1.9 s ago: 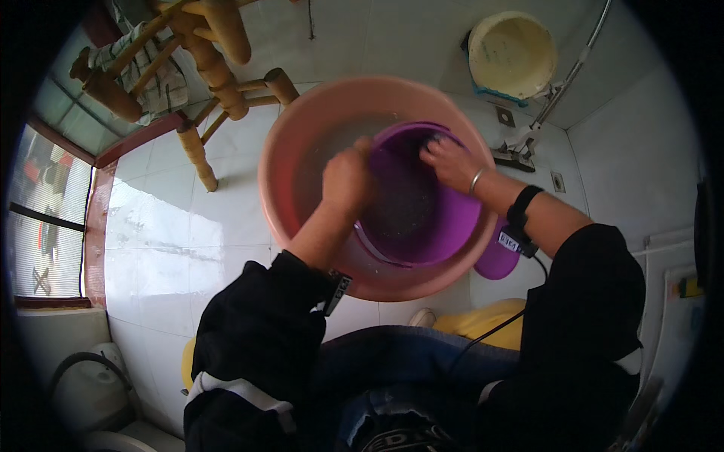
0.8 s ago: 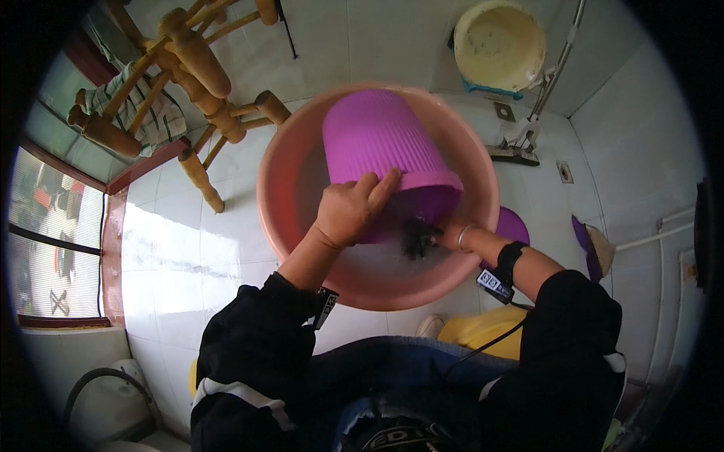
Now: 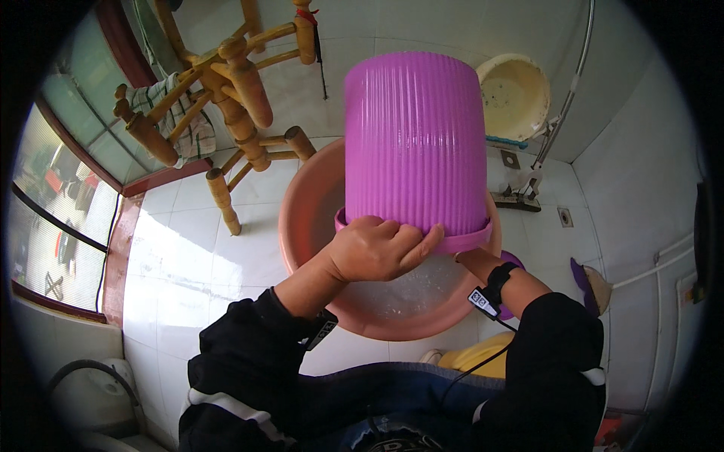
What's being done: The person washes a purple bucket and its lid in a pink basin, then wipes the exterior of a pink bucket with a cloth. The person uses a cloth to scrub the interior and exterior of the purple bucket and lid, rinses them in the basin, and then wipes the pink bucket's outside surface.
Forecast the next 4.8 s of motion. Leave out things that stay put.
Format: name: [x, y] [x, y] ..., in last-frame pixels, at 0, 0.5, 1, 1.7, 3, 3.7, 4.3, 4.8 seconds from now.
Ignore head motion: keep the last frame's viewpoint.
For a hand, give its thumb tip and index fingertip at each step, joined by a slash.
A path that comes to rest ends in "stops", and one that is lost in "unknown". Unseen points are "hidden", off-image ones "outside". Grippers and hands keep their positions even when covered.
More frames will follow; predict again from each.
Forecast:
purple ribbed bucket: [415, 153] [416, 199] [423, 213] [427, 207] [419, 175] [418, 177] [417, 159] [408, 132]
left hand: [408, 242]/[438, 225] [431, 269]/[456, 254] [441, 277]/[449, 253] [434, 267]/[462, 257] [391, 294]/[421, 296] [400, 291]/[428, 290] [408, 279]/[440, 265] [382, 213]/[419, 187]

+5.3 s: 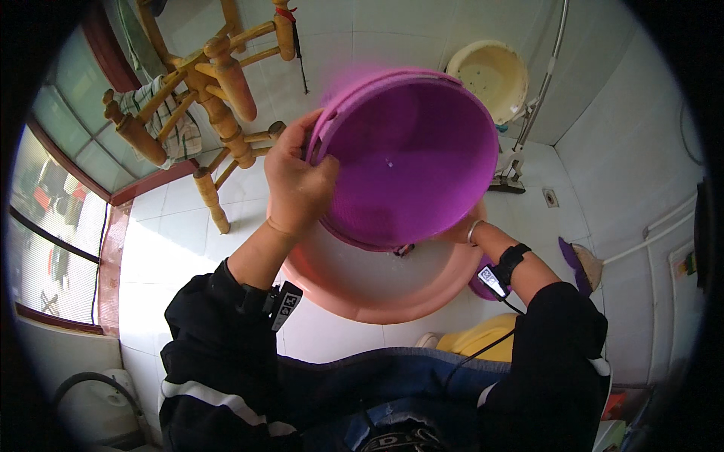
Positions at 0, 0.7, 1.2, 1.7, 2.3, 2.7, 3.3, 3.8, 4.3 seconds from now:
purple ribbed bucket: [403, 158] [381, 147] [387, 150] [379, 174] [367, 211] [364, 203] [382, 214] [365, 205] [365, 200]
left hand: [325, 155]/[324, 112] [310, 152]/[304, 124] [319, 160]/[307, 145] [307, 154]/[300, 126] [301, 167]/[298, 160] [309, 174]/[312, 165] [318, 185]/[324, 176] [311, 182]/[313, 174] [311, 184]/[314, 168]
right hand: [431, 229]/[424, 212] [440, 204]/[426, 185] [449, 190]/[438, 183] [449, 179]/[439, 170] [433, 171]/[425, 160] [384, 206]/[365, 189] [345, 212]/[336, 210] [418, 142]/[413, 147] [400, 263]/[392, 256]

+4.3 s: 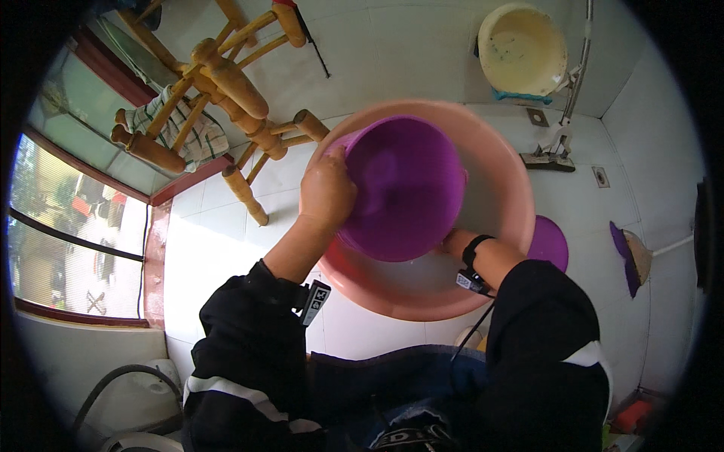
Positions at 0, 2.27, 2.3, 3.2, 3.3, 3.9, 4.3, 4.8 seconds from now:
purple ribbed bucket: [398, 188] [414, 229] [413, 230] [401, 230] [397, 228] [403, 230] [403, 226] [399, 225]
dark plaid cloth: hidden [408, 189] [407, 191] [381, 224] [386, 200] [382, 224] [379, 240] [387, 219]
left hand: [338, 174]/[341, 157] [355, 233]/[354, 177] [355, 237]/[355, 180] [348, 237]/[350, 188] [345, 237]/[346, 186] [369, 231]/[352, 185] [346, 234]/[345, 187] [356, 239]/[365, 189]
right hand: [444, 250]/[436, 242] [396, 206]/[397, 204] [394, 211]/[394, 209] [385, 232]/[378, 223] [394, 218]/[389, 209] [357, 249]/[353, 249] [357, 213]/[352, 207] [413, 207]/[410, 195]

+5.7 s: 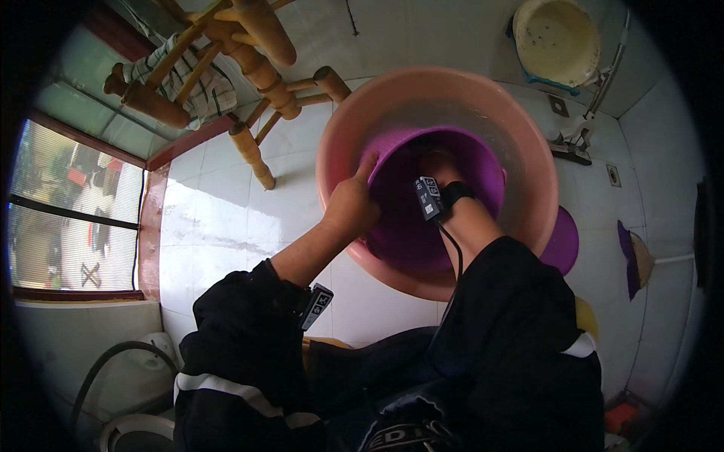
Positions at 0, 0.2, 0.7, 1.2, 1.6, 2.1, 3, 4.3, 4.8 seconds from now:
purple ribbed bucket: [432, 199] [438, 203] [439, 201] [430, 182] [435, 184] [430, 152] [422, 125] [444, 152] [434, 177]
dark plaid cloth: [421, 153] [429, 164] [420, 173] [412, 183] [404, 192] [488, 138] [536, 176] [491, 230] [501, 215]
left hand: [365, 202]/[374, 150] [371, 201]/[383, 152] [373, 198]/[385, 149] [377, 194]/[389, 142] [383, 197]/[389, 146] [366, 157]/[365, 117] [363, 135]/[359, 108] [388, 206]/[407, 159] [380, 177]/[378, 130]
right hand: [416, 163]/[415, 163] [398, 172]/[397, 168] [421, 199]/[418, 188] [430, 170]/[429, 160] [391, 198]/[384, 194] [501, 112]/[485, 116] [538, 153]/[543, 161] [486, 213]/[492, 213] [510, 206]/[508, 190]

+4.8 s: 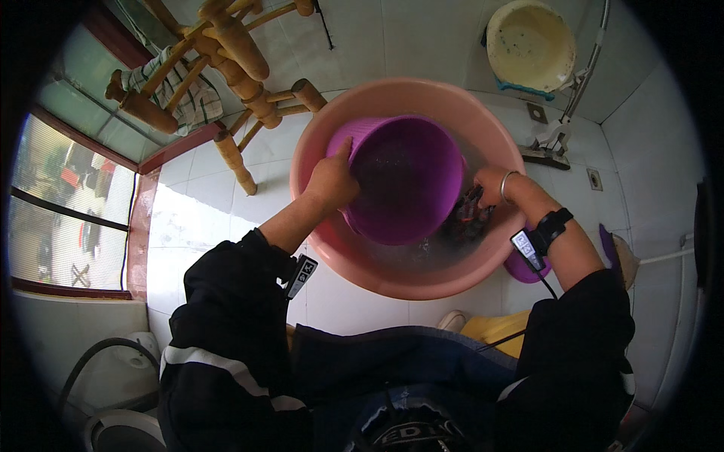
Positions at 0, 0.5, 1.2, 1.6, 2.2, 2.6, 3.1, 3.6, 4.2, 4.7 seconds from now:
purple ribbed bucket: [398, 179] [397, 165] [396, 158] [415, 164] [428, 171] [435, 174] [439, 176] [438, 183] [444, 191] [449, 187]
dark plaid cloth: [468, 215] [433, 149] [407, 198] [434, 125] [431, 229] [453, 130] [432, 221] [441, 186] [418, 164] [430, 149]
left hand: [347, 179]/[346, 136] [356, 158]/[348, 131] [349, 158]/[351, 109] [367, 160]/[371, 110] [393, 154]/[402, 109] [389, 166]/[395, 121] [395, 165]/[398, 111] [395, 181]/[399, 132] [406, 153]/[402, 138] [407, 178]/[410, 146]
right hand: [476, 206]/[475, 191] [434, 129]/[429, 129] [405, 205]/[400, 205] [462, 145]/[462, 143] [438, 229]/[416, 228] [474, 150]/[468, 147] [435, 234]/[416, 232] [445, 205]/[436, 193] [412, 167]/[401, 154] [437, 138]/[431, 128]

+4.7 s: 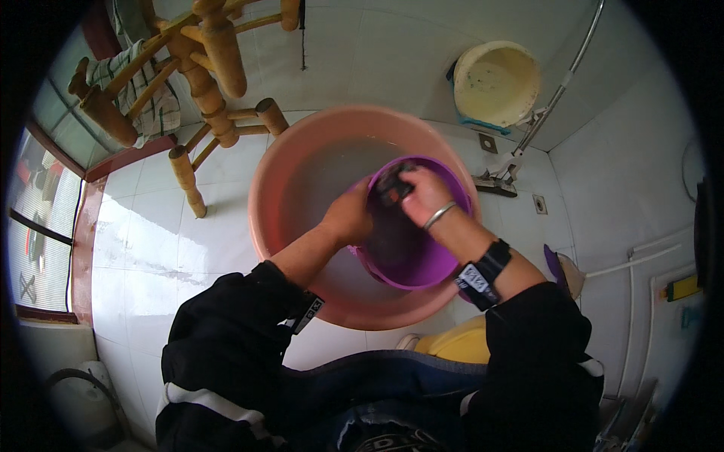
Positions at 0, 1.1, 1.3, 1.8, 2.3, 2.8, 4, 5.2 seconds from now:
purple ribbed bucket: [412, 223] [406, 226] [407, 227] [403, 224] [409, 233] [409, 232] [399, 230] [387, 210]
dark plaid cloth: [394, 184] [373, 222] [380, 202] [383, 219] [386, 237] [370, 212] [399, 198] [446, 213]
left hand: [371, 213]/[374, 181] [359, 214]/[360, 186] [359, 217]/[361, 189] [356, 219]/[358, 192] [364, 223]/[366, 199] [357, 222]/[360, 193] [359, 219]/[360, 201] [336, 185]/[344, 165]
right hand: [402, 174]/[396, 163] [368, 231]/[364, 225] [376, 214]/[372, 206] [359, 249]/[359, 244] [385, 245]/[382, 240] [364, 205]/[356, 198] [412, 205]/[410, 197] [490, 203]/[475, 196]

